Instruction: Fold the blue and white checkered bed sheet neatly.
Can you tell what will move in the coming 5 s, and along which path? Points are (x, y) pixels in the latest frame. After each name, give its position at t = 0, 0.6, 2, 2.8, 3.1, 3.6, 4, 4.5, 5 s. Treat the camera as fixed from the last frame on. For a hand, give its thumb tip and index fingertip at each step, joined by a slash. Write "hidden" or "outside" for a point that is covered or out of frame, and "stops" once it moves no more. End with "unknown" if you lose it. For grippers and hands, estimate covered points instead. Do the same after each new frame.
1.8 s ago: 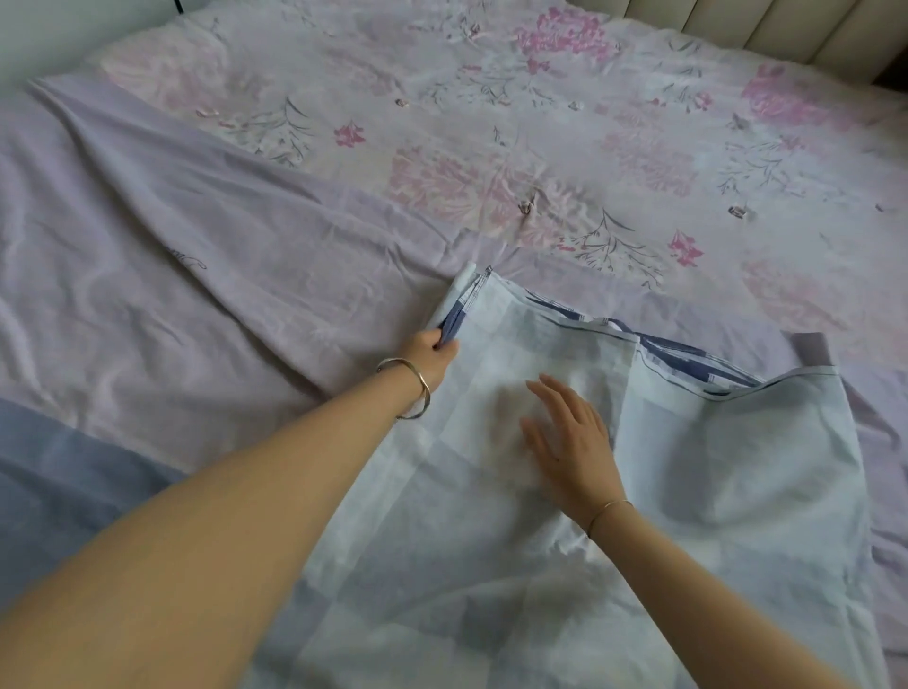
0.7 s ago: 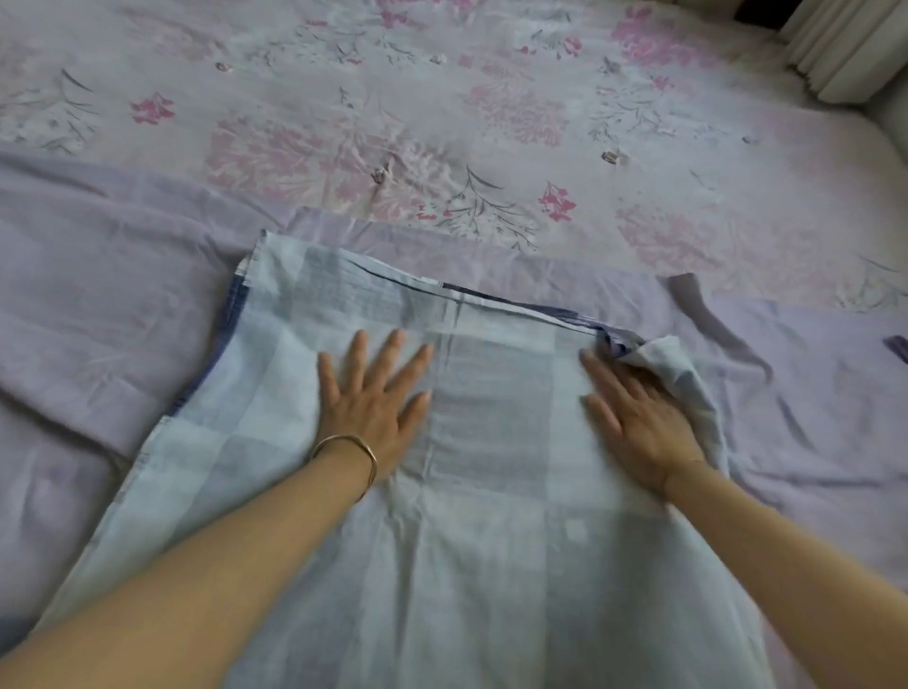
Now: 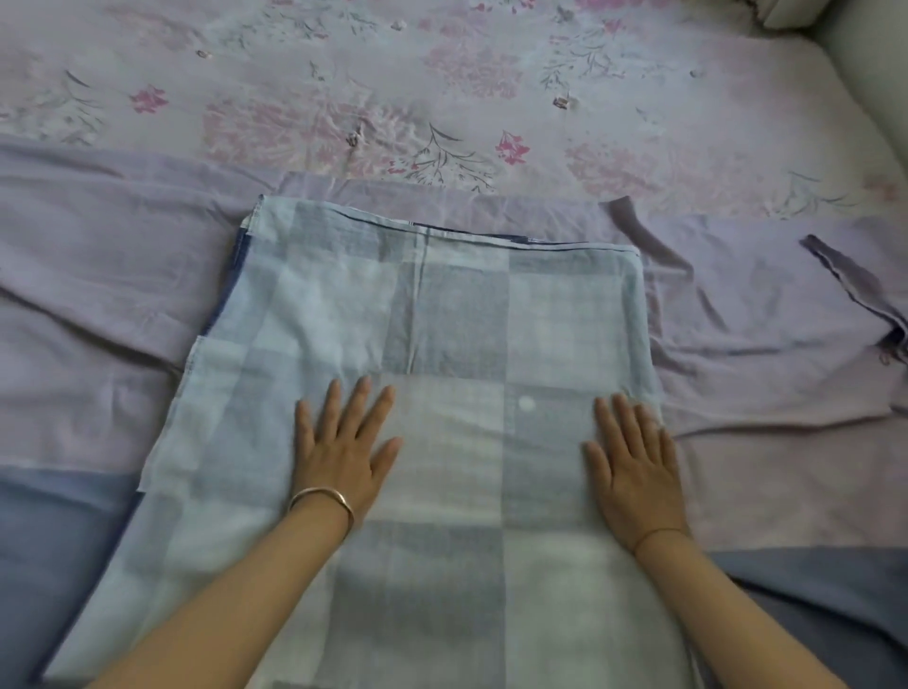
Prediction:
blue and white checkered bed sheet: (411, 455) (408, 466) (413, 451) (369, 465) (309, 431) (301, 436) (292, 460) (303, 453) (319, 420)
left hand: (395, 429)/(380, 396) outside/(490, 576) (478, 647)/(456, 581) (279, 532)/(314, 505) (79, 503)/(185, 482) (151, 527)/(165, 560) (136, 556)/(146, 588) (207, 346)/(215, 345) (242, 313)/(251, 306)
right hand: (594, 434)/(606, 399) outside (601, 654)/(616, 584) (519, 509)/(519, 445) (157, 546)/(164, 446) (232, 555)/(222, 537) (252, 530)/(248, 506) (324, 370)/(337, 331) (362, 326)/(371, 295)

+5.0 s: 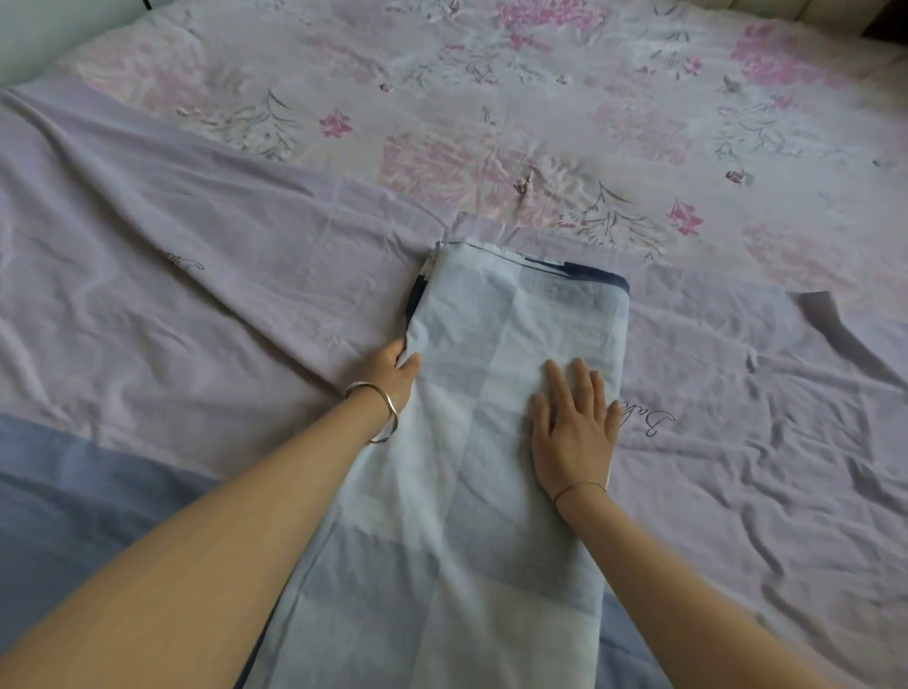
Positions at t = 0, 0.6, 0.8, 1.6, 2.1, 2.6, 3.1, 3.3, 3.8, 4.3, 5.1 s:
blue and white checkered bed sheet: (468, 476) (464, 512) (464, 512) (472, 515) outside (535, 647) (504, 584) (498, 579) (500, 586) (498, 583) (506, 586)
left hand: (418, 353)/(420, 344) (362, 547)/(310, 501) (406, 641)/(407, 565) outside/(377, 665) unknown
right hand: (542, 391)/(550, 358) (440, 546)/(456, 482) (491, 643)/(492, 576) outside unknown

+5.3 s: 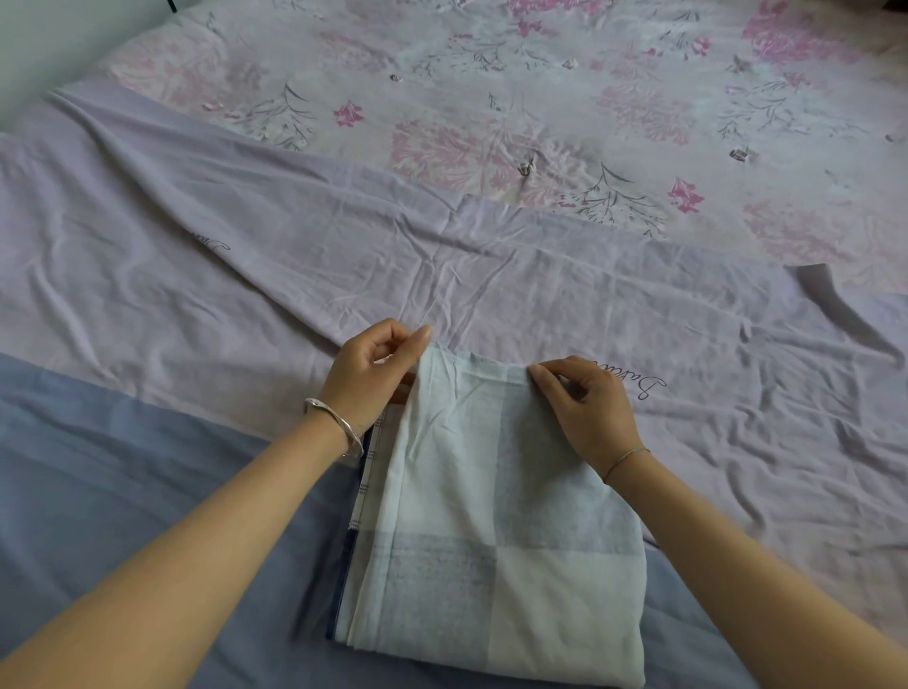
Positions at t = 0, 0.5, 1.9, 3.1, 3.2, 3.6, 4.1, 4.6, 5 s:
blue and white checkered bed sheet: (497, 519) (494, 519) (492, 504) hidden hidden hidden hidden hidden outside
left hand: (434, 329)/(417, 362) (442, 350)/(425, 319) (440, 492)/(394, 497) unknown
right hand: (534, 365)/(524, 378) (540, 378)/(538, 342) (586, 525)/(589, 532) unknown

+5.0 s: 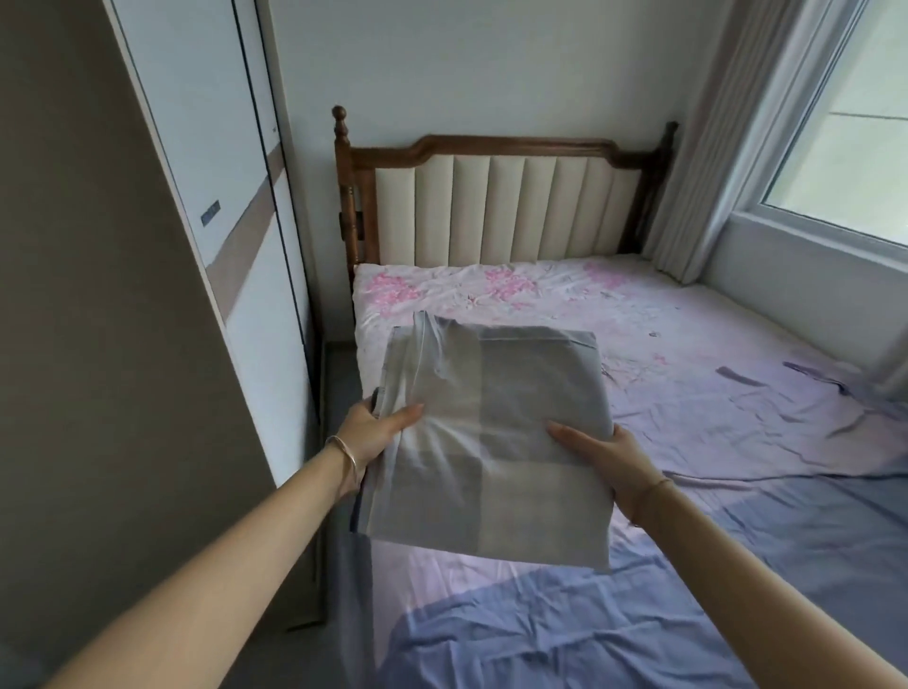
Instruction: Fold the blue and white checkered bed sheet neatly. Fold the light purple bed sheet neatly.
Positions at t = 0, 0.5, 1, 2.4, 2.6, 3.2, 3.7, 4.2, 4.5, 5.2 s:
blue and white checkered bed sheet: (487, 440) (505, 459) (464, 386) (430, 368) stops
light purple and blue bed sheet: (695, 526) (695, 526) (695, 526) (695, 526) (695, 526) (695, 526) (695, 526) (695, 526) (695, 526) outside
left hand: (425, 407)/(417, 400) (452, 407)/(449, 404) (428, 333)/(421, 333) (426, 348)/(421, 359) (452, 352)/(448, 359) (533, 490)/(526, 487) outside outside outside outside
right hand: (550, 426)/(557, 424) (556, 444)/(565, 444) (494, 362)/(500, 372) (450, 347)/(466, 348) (476, 360)/(492, 361) (574, 565)/(616, 588) outside outside outside outside

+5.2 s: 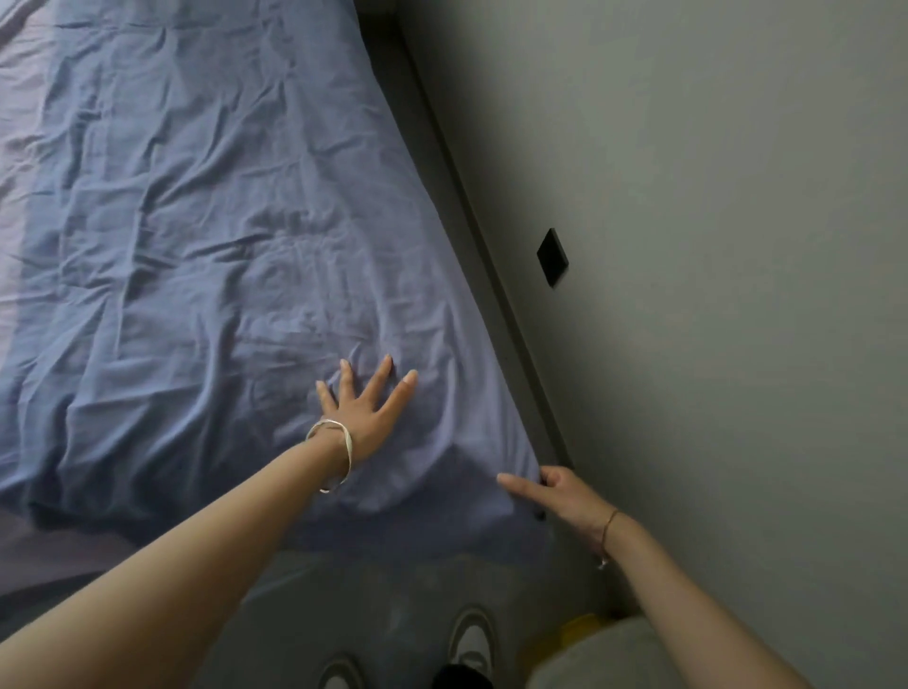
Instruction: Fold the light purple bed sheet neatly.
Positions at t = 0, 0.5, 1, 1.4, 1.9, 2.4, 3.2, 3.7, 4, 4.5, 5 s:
light purple and blue bed sheet: (227, 298) (89, 370) hidden hidden hidden hidden outside outside outside outside outside
left hand: (405, 374)/(384, 358) (457, 593)/(472, 530) outside/(299, 675) unknown
right hand: (496, 478)/(504, 497) (512, 577)/(459, 549) outside/(296, 579) unknown

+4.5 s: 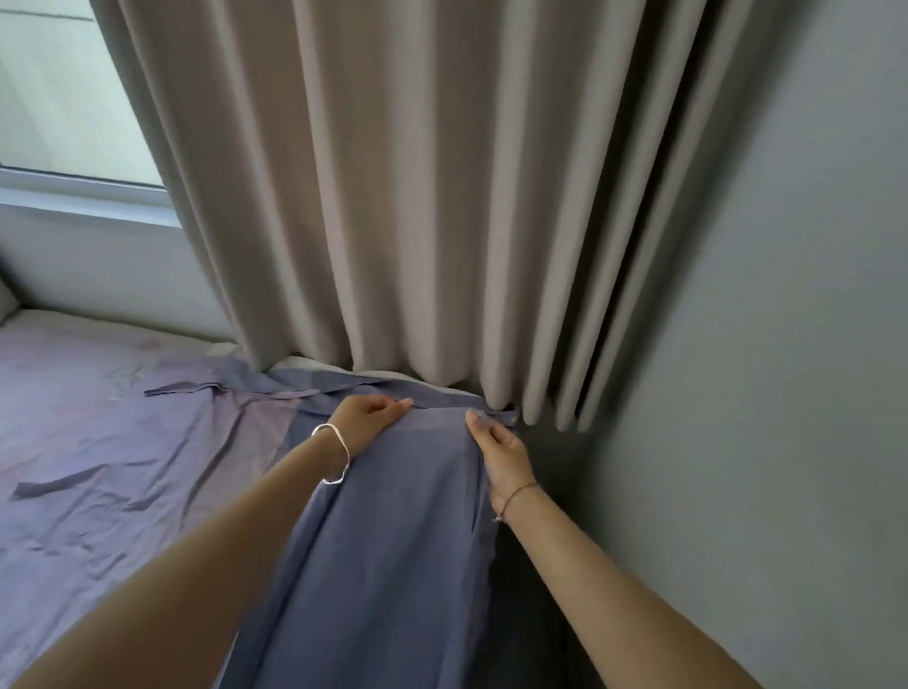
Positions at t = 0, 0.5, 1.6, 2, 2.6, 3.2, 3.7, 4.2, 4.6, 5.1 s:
light purple and blue bed sheet: (319, 540) (423, 418) (397, 457) (402, 450) (420, 401) (413, 381) (413, 404) (407, 416) (413, 455) (343, 453)
left hand: (411, 400)/(393, 427) (484, 376)/(477, 383) (416, 421)/(413, 405) (465, 418)/(449, 418) (457, 334)/(456, 349) (475, 330)/(477, 353) (464, 370)/(458, 376) (440, 352)/(427, 370) (448, 403)/(442, 406) (384, 430)/(375, 425)
right hand: (462, 410)/(456, 422) (513, 382)/(509, 390) (490, 434)/(487, 436) (489, 425)/(487, 433) (465, 361)/(465, 366) (481, 330)/(478, 335) (481, 344)/(474, 353) (484, 372)/(478, 378) (492, 419)/(489, 425) (449, 418)/(458, 406)

